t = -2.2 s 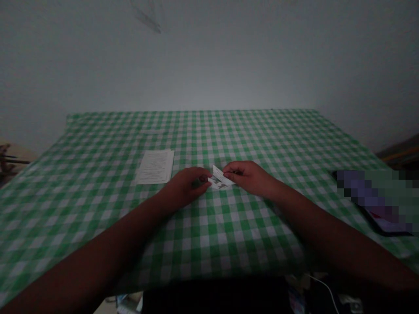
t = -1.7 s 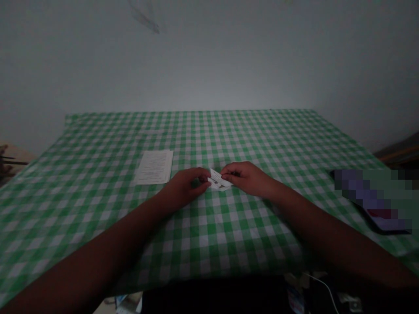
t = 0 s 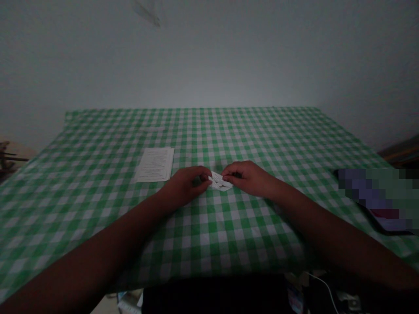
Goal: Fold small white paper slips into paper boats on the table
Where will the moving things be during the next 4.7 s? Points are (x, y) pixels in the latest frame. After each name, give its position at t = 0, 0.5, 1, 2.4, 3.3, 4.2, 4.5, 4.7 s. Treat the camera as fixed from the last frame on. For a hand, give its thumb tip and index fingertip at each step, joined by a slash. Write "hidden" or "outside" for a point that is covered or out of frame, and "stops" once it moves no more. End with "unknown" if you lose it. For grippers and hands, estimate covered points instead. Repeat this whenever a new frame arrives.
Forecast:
folded white paper boat: (220, 181) (217, 181) (215, 185) (219, 185) (220, 185) (219, 160) (214, 158) (215, 157)
left hand: (209, 182)/(211, 180) (208, 185)/(212, 180) (210, 189)/(216, 184) (215, 189)/(217, 188) (215, 186)/(216, 187) (194, 174)/(185, 165) (193, 175)/(187, 170) (189, 175)/(190, 178)
right hand: (224, 178)/(221, 183) (223, 181)/(220, 184) (221, 184)/(217, 185) (221, 192)/(223, 194) (226, 189)/(224, 192) (225, 169)/(220, 165) (218, 180)/(211, 161) (219, 180)/(212, 171)

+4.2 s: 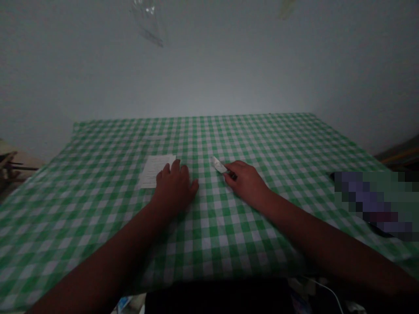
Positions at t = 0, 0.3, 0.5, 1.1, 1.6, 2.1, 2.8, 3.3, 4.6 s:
stack of printed white paper slips: (158, 170) (160, 171) (166, 171) (163, 166) (163, 163) (163, 163) (165, 163) (166, 163) (159, 164)
left hand: (196, 179)/(188, 171) (195, 181)/(189, 176) (191, 181)/(192, 183) (174, 176)/(179, 177) (171, 174)/(175, 173) (178, 177)/(176, 174) (180, 175)/(179, 172) (182, 177)/(182, 172) (180, 171)/(181, 172)
right hand: (226, 175)/(221, 171) (219, 185)/(212, 167) (220, 185)/(213, 176) (217, 191)/(213, 180) (217, 190)/(213, 182) (216, 194)/(210, 190) (216, 199)/(209, 195) (217, 199)/(209, 196) (217, 194)/(210, 189)

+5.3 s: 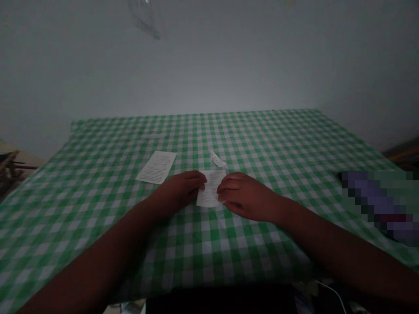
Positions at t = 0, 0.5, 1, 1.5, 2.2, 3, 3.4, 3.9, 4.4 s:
printed white paper slip: (211, 188) (214, 196) (219, 199) (218, 197) (213, 194) stops
left hand: (200, 190)/(204, 191) (204, 202)/(208, 196) (212, 226)/(219, 210) (212, 218)/(221, 205) (203, 198)/(205, 191) (204, 200)/(208, 192) (204, 200)/(207, 194) (202, 203)/(206, 194) (203, 201)/(206, 190)

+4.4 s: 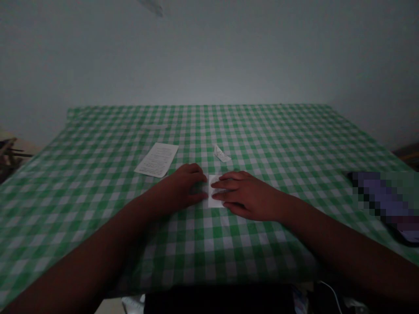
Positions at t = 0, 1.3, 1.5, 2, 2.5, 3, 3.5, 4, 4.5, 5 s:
left hand: (205, 196)/(208, 185) (205, 194)/(210, 181) (205, 194)/(209, 179) (205, 191)/(211, 183) (205, 187)/(209, 181) (204, 188)/(209, 183) (204, 188)/(209, 182) (208, 187)/(210, 178) (210, 194)/(215, 187) (208, 196)/(214, 185)

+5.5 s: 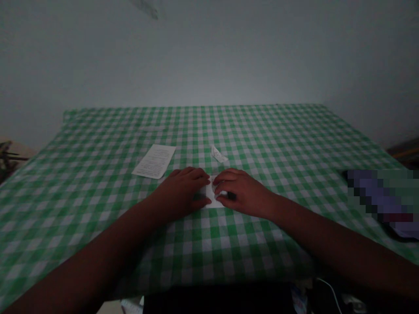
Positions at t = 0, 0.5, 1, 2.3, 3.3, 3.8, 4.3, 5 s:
left hand: (206, 201)/(211, 186) (208, 203)/(211, 186) (208, 202)/(211, 186) (207, 203)/(209, 185) (201, 190)/(203, 181) (202, 189)/(205, 180) (206, 198)/(211, 187) (198, 200)/(205, 200)
right hand: (218, 199)/(216, 198) (223, 199)/(219, 190) (224, 179)/(224, 176) (226, 190)/(219, 185) (224, 198)/(212, 189) (221, 209)/(214, 194) (218, 206)/(214, 198) (219, 206)/(209, 193)

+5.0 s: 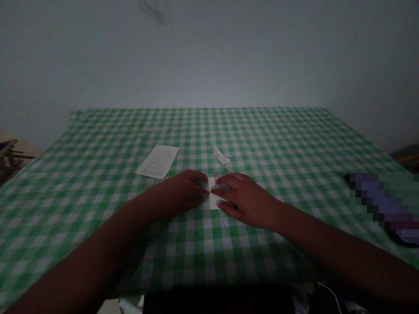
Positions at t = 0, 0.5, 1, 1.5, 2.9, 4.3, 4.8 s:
printed white paper slip: (217, 193) (216, 192) (216, 191) (215, 191) (217, 202) stops
left hand: (200, 200)/(207, 200) (200, 202)/(204, 205) (200, 201)/(201, 205) (201, 201)/(203, 205) (213, 188)/(213, 187) (218, 191)/(212, 184) (217, 190)/(212, 186)
right hand: (221, 206)/(211, 193) (220, 206)/(211, 192) (219, 206)/(210, 192) (217, 205)/(210, 191) (225, 187)/(223, 174) (224, 189)/(222, 191) (223, 190)/(224, 191)

